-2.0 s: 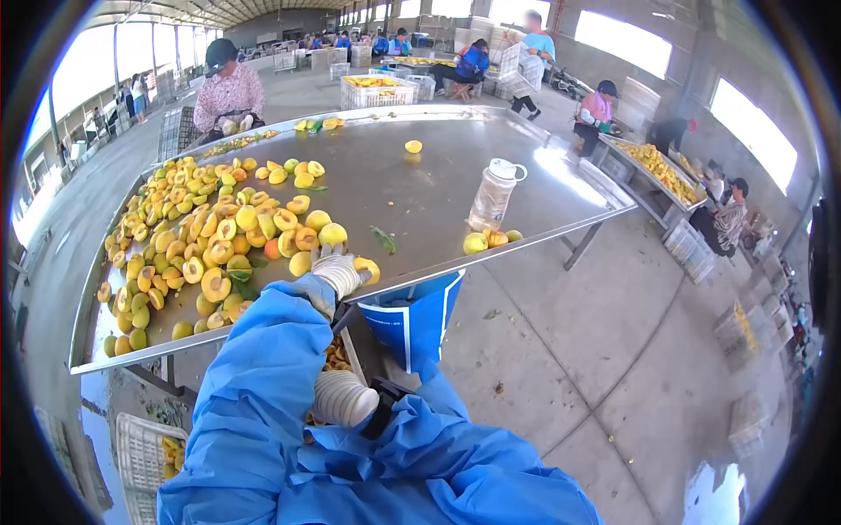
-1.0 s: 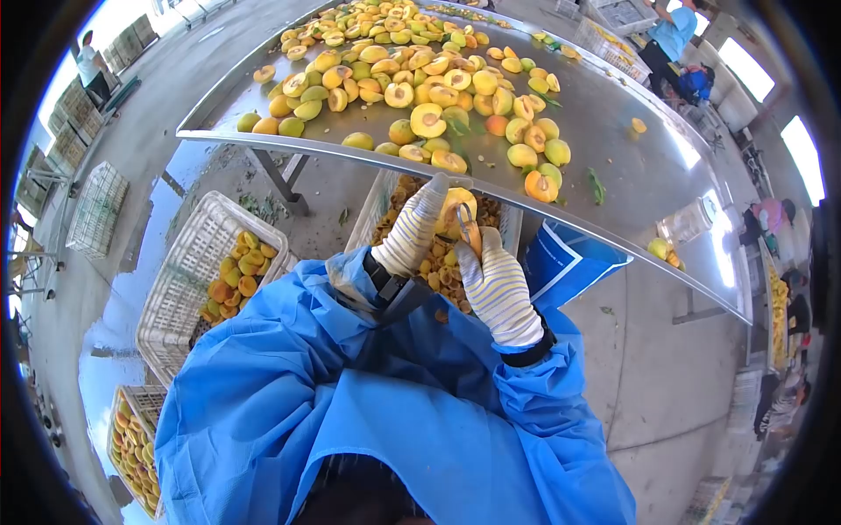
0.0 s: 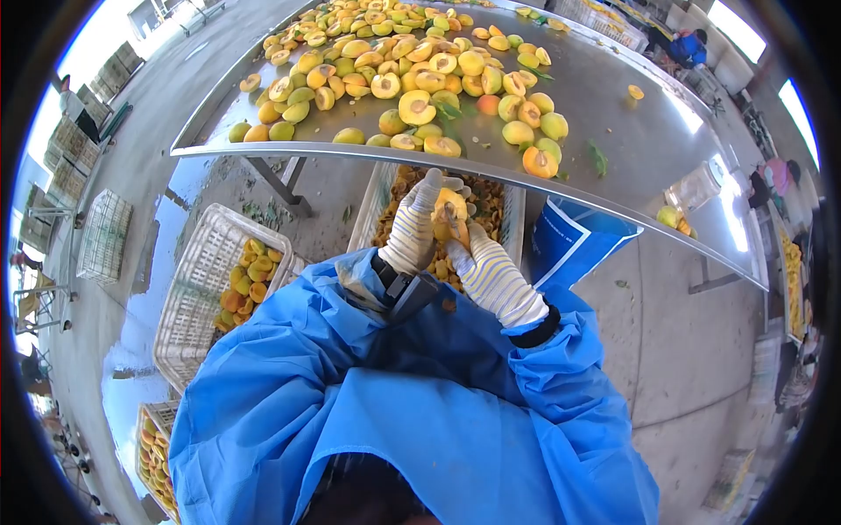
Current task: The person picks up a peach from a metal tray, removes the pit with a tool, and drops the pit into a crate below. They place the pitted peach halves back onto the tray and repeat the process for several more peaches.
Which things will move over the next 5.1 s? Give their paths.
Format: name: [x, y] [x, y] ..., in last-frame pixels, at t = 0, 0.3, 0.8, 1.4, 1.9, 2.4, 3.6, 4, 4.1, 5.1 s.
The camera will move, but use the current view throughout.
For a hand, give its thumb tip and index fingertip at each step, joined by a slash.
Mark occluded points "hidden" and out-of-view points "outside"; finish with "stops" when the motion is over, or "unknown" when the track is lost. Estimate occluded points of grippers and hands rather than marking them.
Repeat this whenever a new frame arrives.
wooden-handled pitting tool: [459, 230] [456, 236] [446, 248] [456, 236] [461, 234] [483, 232] [604, 177] [583, 148] stops
left hand: [429, 173]/[457, 185] [448, 184]/[463, 200] [448, 184]/[461, 196] [444, 180]/[458, 176] [446, 171]/[471, 183] [430, 161]/[452, 164] [260, 165]/[248, 149] [312, 60]/[293, 66] [322, 56]/[305, 61] [463, 52]/[457, 46]
right hand: [449, 248]/[458, 237] [445, 256]/[447, 251] [447, 243]/[436, 267] [470, 221]/[450, 251] [474, 224]/[452, 248] [499, 212]/[470, 240] [597, 174]/[595, 176] [571, 149]/[574, 145] stops

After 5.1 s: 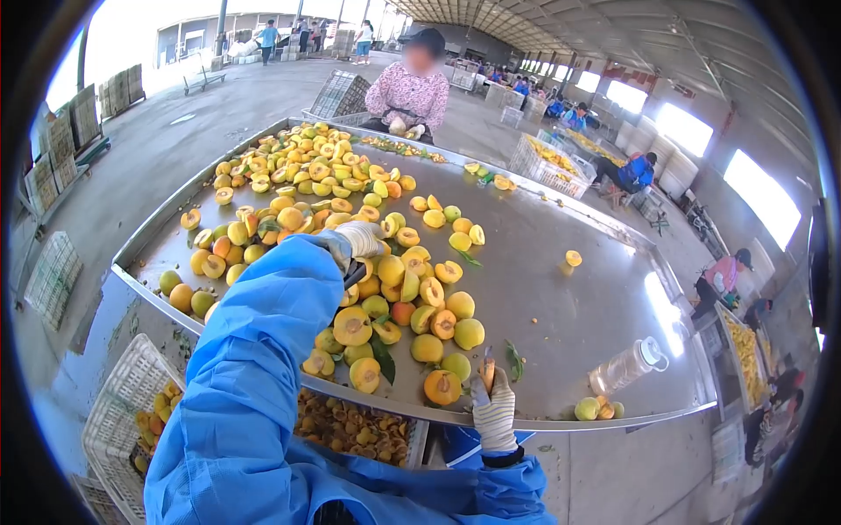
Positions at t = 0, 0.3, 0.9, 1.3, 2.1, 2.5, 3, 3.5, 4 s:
wooden-handled pitting tool: [489, 373] [491, 373] [346, 414] [346, 418] [336, 438] [342, 447] [336, 451] [367, 430] [360, 438]
orange-yellow peach half: hidden [324, 272] [326, 395] [330, 400] [337, 418] [344, 417] [344, 419] [315, 400] hidden
left hand: [385, 248]/[383, 235] [304, 253]/[326, 247] [302, 375]/[337, 371] [312, 381]/[340, 380] [325, 393]/[345, 393] [329, 389]/[353, 389] [335, 394]/[353, 395] [294, 371]/[324, 370] [159, 375]/[156, 367]
right hand: [475, 376]/[482, 370] [472, 378]/[477, 370] [337, 427]/[352, 421] [338, 433]/[354, 429] [329, 448]/[329, 448] [349, 442]/[335, 457] [339, 451]/[333, 468] [363, 441]/[368, 433] [354, 451]/[362, 450]

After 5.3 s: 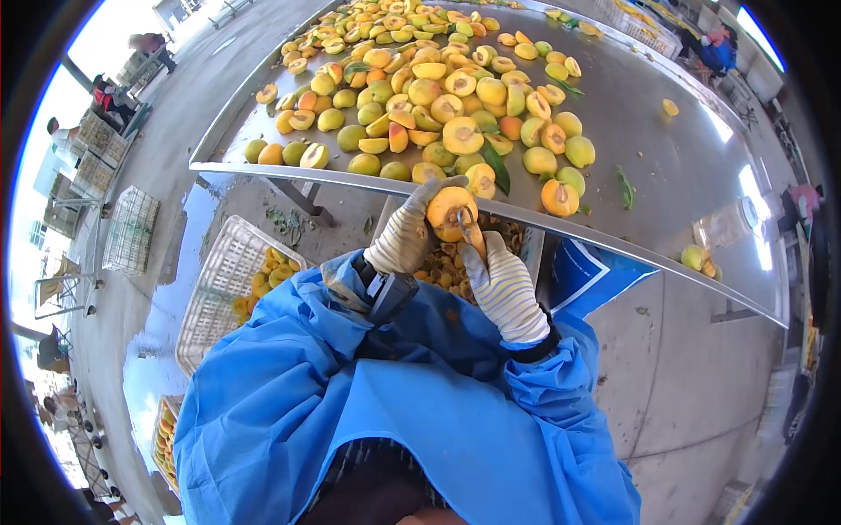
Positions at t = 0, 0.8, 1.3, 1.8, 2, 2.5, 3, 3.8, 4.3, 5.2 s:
wooden-handled pitting tool: [472, 235] [461, 246] [459, 250] [449, 249] [450, 249] [457, 254] [462, 260] [454, 269] [453, 271] [472, 272]
orange-yellow peach half: [452, 213] [445, 222] [443, 226] [440, 223] [442, 223] [448, 230] [452, 227] [451, 243] [456, 238] hidden
left hand: [432, 179]/[459, 180] [437, 183]/[453, 194] [439, 188]/[453, 202] [435, 187]/[448, 203] [437, 189]/[449, 203] [445, 195]/[462, 214] [451, 196]/[464, 212] [461, 213]/[463, 232] [462, 204]/[470, 222] [283, 212]/[272, 198]
right hand: [466, 251]/[480, 250] [455, 261]/[473, 254] [455, 265]/[473, 257] [439, 261]/[453, 255] [445, 257]/[443, 268] [449, 262]/[453, 256] [462, 253]/[454, 280] [448, 271]/[450, 291] [458, 258]/[449, 287] [468, 283]/[482, 272]

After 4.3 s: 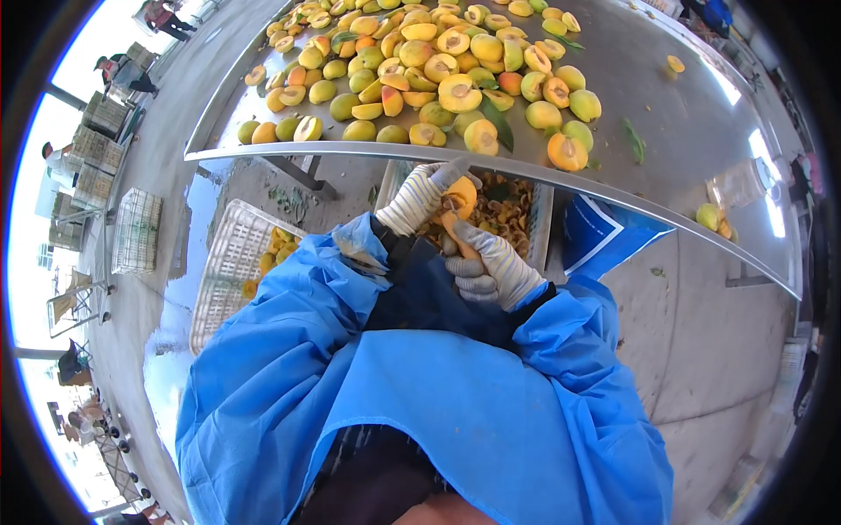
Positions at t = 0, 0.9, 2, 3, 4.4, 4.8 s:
wooden-handled pitting tool: [457, 232] [479, 233] [481, 194] [485, 189] [471, 207] [461, 216]
red-blushed peach half: [392, 101] [392, 101] [404, 97] [461, 175] [467, 185] [462, 188]
left hand: [463, 161]/[473, 181] [279, 188]/[267, 176] [413, 125]/[409, 85] [446, 155]/[469, 150] [454, 148]/[478, 165] [465, 142]/[482, 174]
right hand: [462, 218]/[453, 249] [475, 245]/[490, 233] [476, 210]/[475, 205] [477, 207]/[491, 199] [462, 218]/[462, 223] [475, 208]/[456, 237]

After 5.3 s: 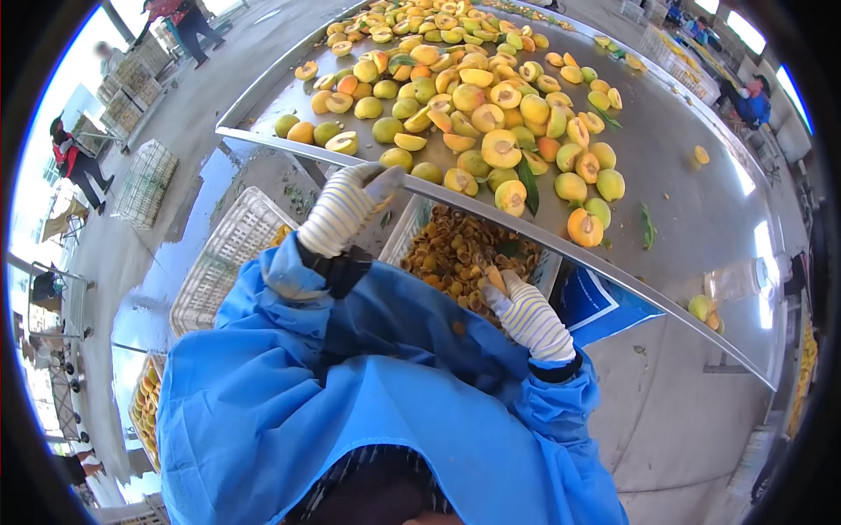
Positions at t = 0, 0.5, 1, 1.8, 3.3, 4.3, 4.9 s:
wooden-handled pitting tool: [494, 278] [484, 285] [492, 265] [504, 254] [484, 262] [490, 277] [494, 279]
yellow peach half: hidden hidden [438, 144] [500, 230] [489, 238] [498, 245] hidden
left hand: [397, 176]/[397, 186] [415, 124]/[392, 132] [435, 145]/[440, 131] [493, 211]/[511, 205] [500, 218]/[504, 232] [508, 204]/[519, 233] [384, 212]/[375, 206]
right hand: [489, 290]/[494, 286] [477, 296]/[491, 287] [482, 278]/[490, 270] [496, 269]/[510, 266] [473, 275]/[486, 260] [499, 268]/[480, 296] [488, 292]/[495, 291]

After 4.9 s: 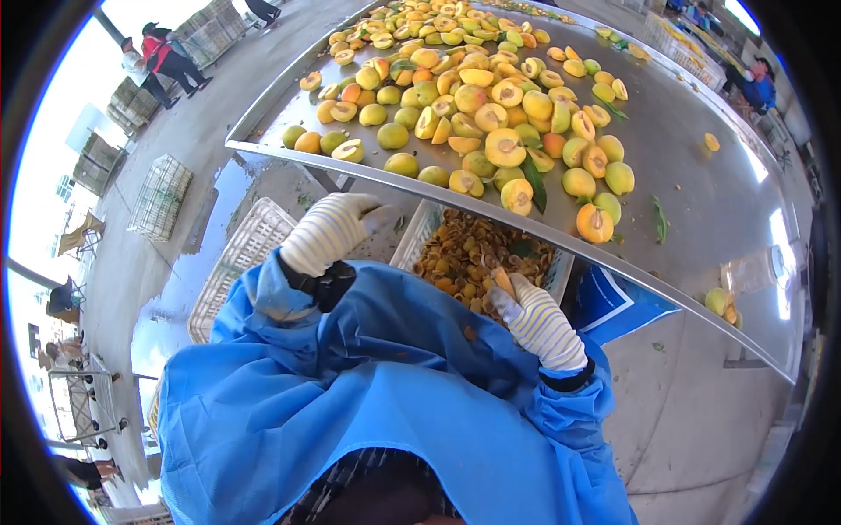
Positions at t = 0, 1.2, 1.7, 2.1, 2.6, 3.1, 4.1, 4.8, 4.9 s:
wooden-handled pitting tool: [501, 280] [504, 257] [511, 255] [503, 256] [498, 272] [501, 274] [511, 278] [504, 277] [503, 277]
large yellow peach half: hidden [450, 180] [497, 229] [496, 232] [495, 239] [502, 240] [486, 234] hidden hidden
left hand: [387, 217]/[380, 211] [449, 166]/[462, 160] [485, 194]/[506, 199] [485, 208]/[506, 204] [493, 203]/[510, 214] [496, 204]/[514, 216] [487, 189]/[505, 206] [348, 155]/[360, 130] [399, 137]/[430, 113]
right hand: [495, 293]/[503, 292] [491, 276]/[501, 267] [498, 273]/[510, 268] [488, 269]/[490, 269] [507, 265]/[485, 291] [516, 263]/[489, 288] [528, 275]/[499, 298] [497, 290]/[511, 283] [496, 291]/[511, 284]

